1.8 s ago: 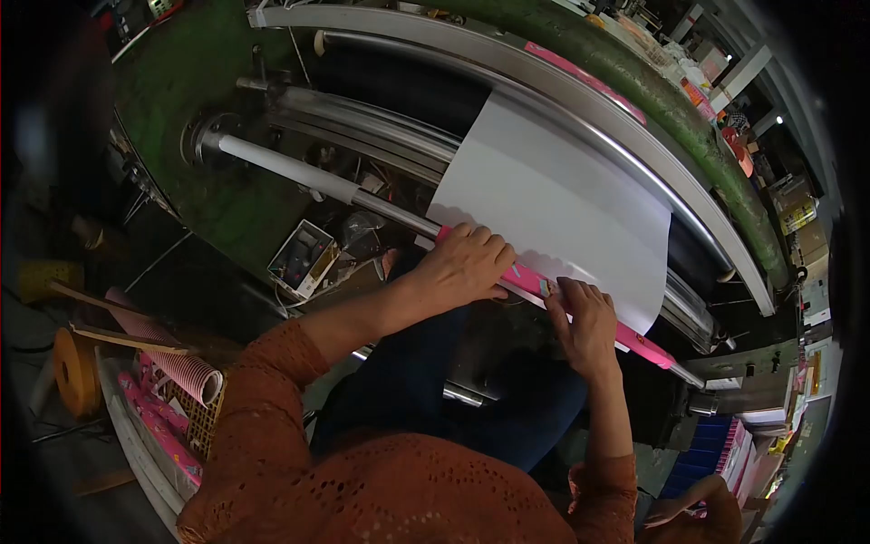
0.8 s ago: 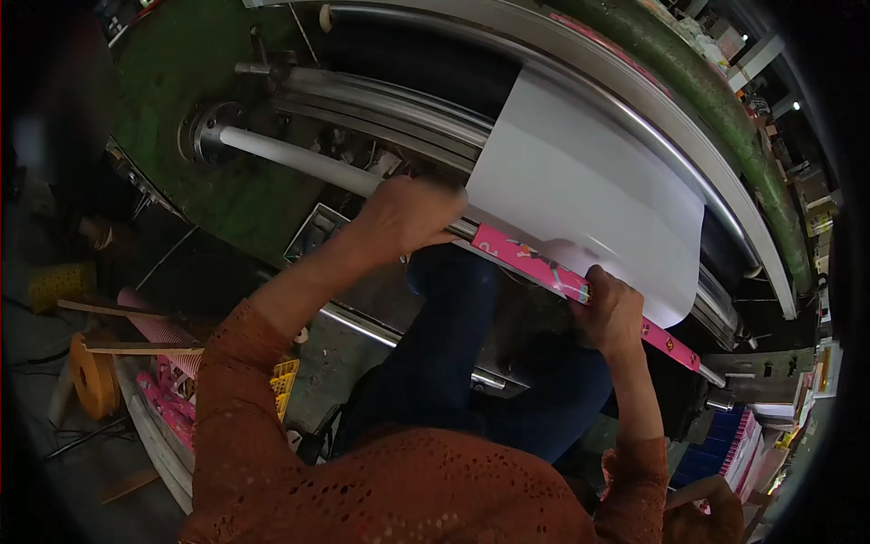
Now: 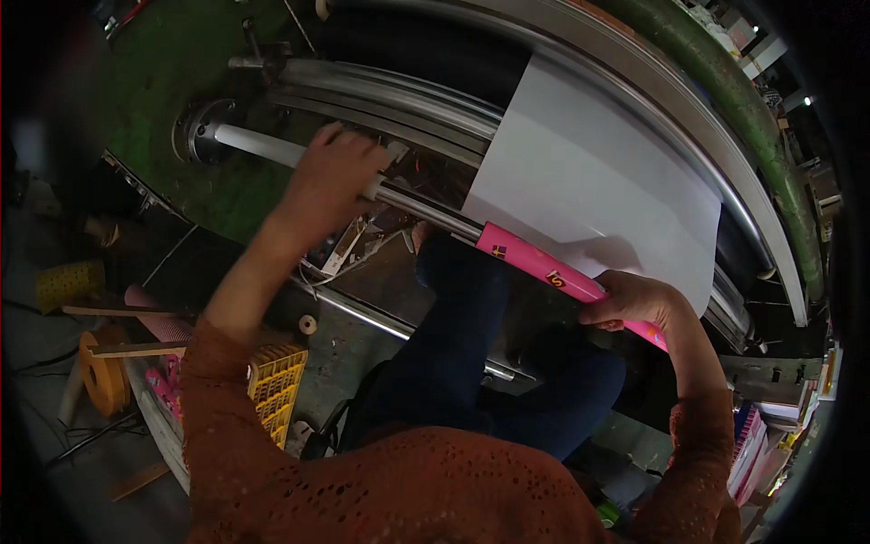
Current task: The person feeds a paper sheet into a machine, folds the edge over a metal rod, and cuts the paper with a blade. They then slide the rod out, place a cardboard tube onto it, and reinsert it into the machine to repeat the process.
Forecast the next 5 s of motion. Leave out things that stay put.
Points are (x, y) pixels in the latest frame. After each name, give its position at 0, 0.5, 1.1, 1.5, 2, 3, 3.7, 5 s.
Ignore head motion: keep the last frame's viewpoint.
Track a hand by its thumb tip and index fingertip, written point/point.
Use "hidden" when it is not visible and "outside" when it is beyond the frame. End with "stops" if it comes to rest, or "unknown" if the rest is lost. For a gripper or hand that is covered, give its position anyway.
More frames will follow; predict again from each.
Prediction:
pink patterned paper roll: (595, 292) (595, 292) (610, 300) (642, 318) (718, 378) (733, 469) hidden hidden
white-backed paper sheet: (601, 180) (601, 180) (601, 180) (601, 180) (601, 180) (601, 180) (593, 239) (618, 196)
white tube sleeve: (296, 155) (375, 188) (379, 189) (432, 214) (633, 323) (346, 177) (336, 171) (336, 171)
left hand: (375, 188)/(378, 166) (463, 243)/(469, 215) (480, 255)/(483, 226) (522, 278)/(531, 255) (670, 352)/(674, 344) (445, 234)/(461, 198) (459, 257)/(466, 252) (604, 297)/(592, 283)
right hand: (580, 319)/(594, 317) (590, 324)/(603, 324) (579, 299)/(596, 284) (613, 334)/(619, 319) (702, 379)/(711, 372) (696, 424)/(713, 410) (686, 374)/(689, 374) (627, 308)/(647, 316)

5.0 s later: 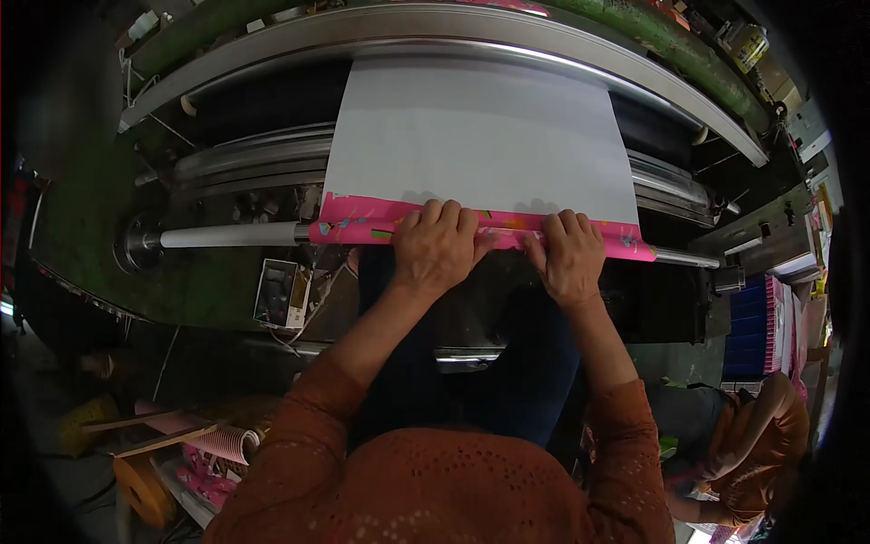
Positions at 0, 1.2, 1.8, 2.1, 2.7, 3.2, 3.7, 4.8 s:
pink patterned paper roll: (484, 234) (506, 244) (495, 240) (495, 240) (495, 240) (495, 240) (495, 240) (463, 245)
small metal blade: outside outside outside outside (475, 312) (525, 323) (513, 326) (320, 154)
left hand: (489, 236)/(464, 229) (445, 154)/(447, 112) (468, 297)/(477, 271) (426, 304)/(418, 284) (464, 308)/(464, 302) (442, 308)/(437, 298) (442, 305)/(435, 298) (408, 252)/(387, 231)
right hand: (521, 235)/(550, 233) (546, 238)/(562, 196) (569, 170)/(587, 144) (623, 8)/(634, 29) (477, 325)/(477, 315) (524, 330)/(529, 325) (521, 333)/(525, 329) (342, 169)/(339, 165)

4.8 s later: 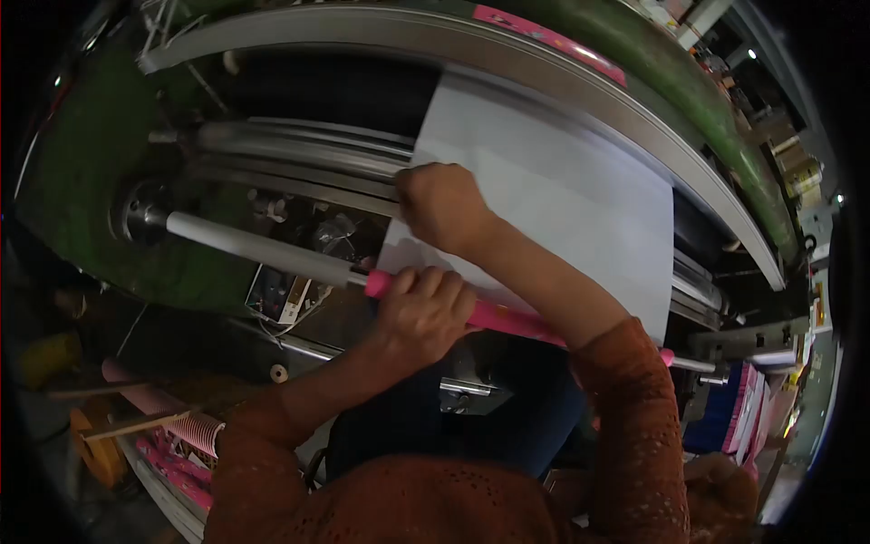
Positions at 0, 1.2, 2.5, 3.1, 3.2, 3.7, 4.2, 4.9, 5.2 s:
pink patterned paper roll: (519, 324) (705, 362) hidden hidden hidden hidden hidden hidden hidden
pink patterned paper roll: hidden hidden hidden hidden hidden (544, 322) (556, 327) (601, 344) (596, 343)
white-backed paper sheet: (551, 204) (551, 204) (544, 205) (545, 228) (546, 221) (543, 197) (542, 204) stops
small metal blade: (393, 182) (648, 451) hidden hidden hidden hidden hidden hidden hidden
left hand: (470, 325)/(457, 300) (696, 359)/(695, 357) (447, 286)/(451, 283) (446, 329)/(452, 326) (448, 324)/(459, 321) (525, 334)/(531, 304) (546, 318)/(521, 305) (559, 316)/(571, 287) (561, 282)/(579, 238)
right hand: (411, 205)/(408, 198) (646, 452)/(646, 452) (628, 338)/(623, 332) (649, 390)/(668, 377) (660, 374)/(666, 372) (642, 320)/(649, 311) (580, 323)/(599, 327) (616, 248)/(634, 234) (602, 331)/(636, 303)

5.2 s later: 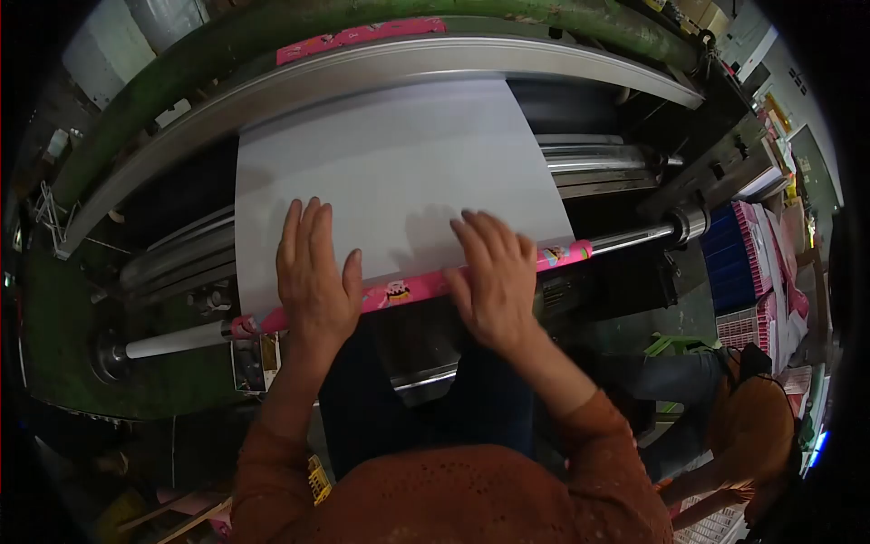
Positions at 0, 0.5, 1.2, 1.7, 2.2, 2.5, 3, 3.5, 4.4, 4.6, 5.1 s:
pink patterned paper roll: (419, 288) (418, 289) (410, 277) (410, 277) (410, 277) (410, 277) (410, 277) (356, 305) (449, 283) (577, 261) (708, 232)
long metal rod: (393, 292) (393, 292) (393, 292) (393, 292) (393, 292) (393, 292) (393, 292) (393, 292) (393, 292) (416, 268) (393, 264)
small metal blade: hidden outside outside (408, 359) (447, 358) (446, 363) (293, 267) (238, 256) (616, 192) (570, 312) (581, 363)
left hand: (359, 251)/(336, 207) (357, 215)/(334, 187) (382, 365)/(376, 361) (407, 365)/(406, 357) (389, 353)/(382, 350) (388, 353)/(381, 351) (386, 359)/(379, 349) (330, 327)/(301, 311) (315, 329)/(307, 304) (459, 285)/(454, 273) (670, 230)/(672, 215)
right hand: (444, 269)/(461, 222) (459, 282)/(475, 238) outside (421, 371)/(421, 370) (456, 364)/(458, 356) (455, 366)/(455, 361) (320, 267)/(324, 264) (258, 252)/(256, 248) (627, 207)/(632, 202) (578, 324)/(583, 318) (581, 372)/(584, 372)

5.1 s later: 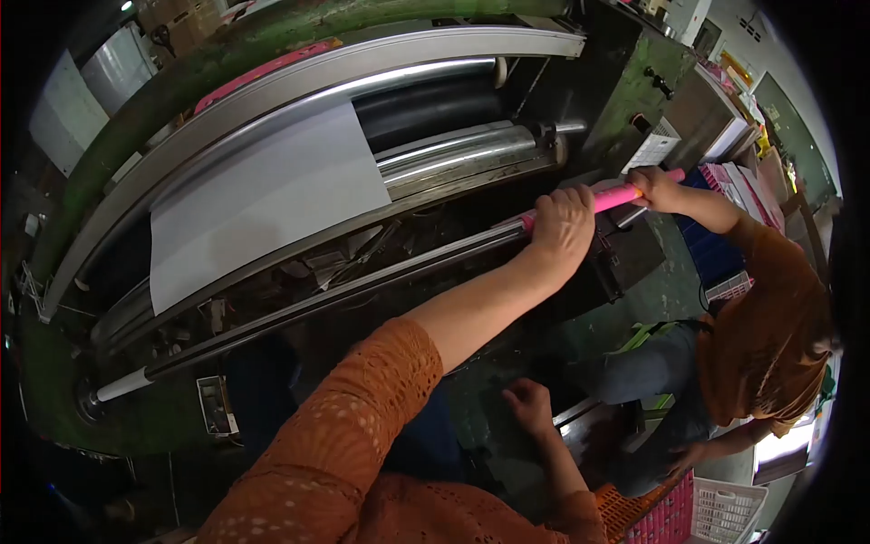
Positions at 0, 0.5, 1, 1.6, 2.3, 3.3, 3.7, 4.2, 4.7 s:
pink patterned paper roll: (606, 200) (652, 431) hidden hidden hidden hidden hidden hidden hidden
pink patterned paper roll: hidden hidden hidden hidden (283, 311) (292, 335) (290, 329) (289, 317) (285, 317)
white-backed paper sheet: (265, 201) (265, 201) (269, 228) (250, 252) (256, 220) (268, 225) stops
small metal blade: (500, 385) (220, 116) hidden hidden hidden hidden (170, 53) (170, 53) (222, 36)
left hand: (573, 211)/(572, 192) (305, 366)/(304, 361) (209, 349)/(208, 339) (172, 377)/(179, 369) (238, 346)/(217, 329) (153, 304)/(158, 291) (185, 312)/(178, 289) unknown
right hand: (504, 395)/(509, 394) (282, 111)/(291, 120) (266, 378)/(278, 377) (347, 335)/(335, 314) (299, 292)/(294, 273) (251, 254)/(255, 236) (265, 337)/(262, 296) (269, 331)/(263, 285) (227, 26)/(254, 29)

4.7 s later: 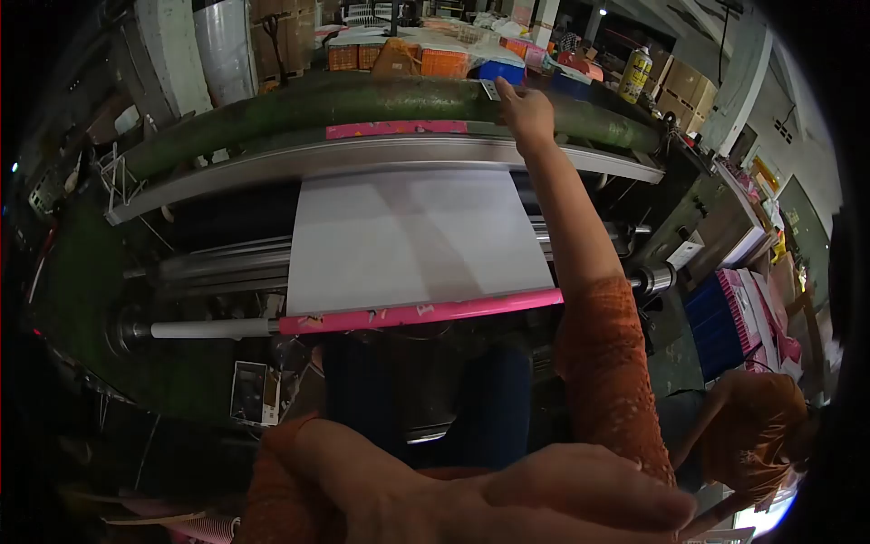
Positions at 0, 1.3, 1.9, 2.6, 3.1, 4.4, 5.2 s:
pink patterned paper roll: (424, 313) (424, 313) (424, 313) (391, 309) (454, 316) (708, 363) hidden
small metal blade: (489, 90) (477, 377) (344, 288) (282, 260) (581, 230) (550, 182) hidden
left hand: (521, 502)/(575, 434) (395, 383)/(387, 373) (403, 380)/(398, 373) (361, 339)/(342, 317) (331, 341)/(329, 316) (450, 351)/(450, 346) (337, 335)/(345, 336)
right hand: (496, 85)/(503, 97) (477, 390)/(481, 383) (375, 294)/(374, 290) (301, 277)/(300, 275) (589, 242)/(589, 240) (553, 194)/(552, 200) (532, 314)/(532, 317)

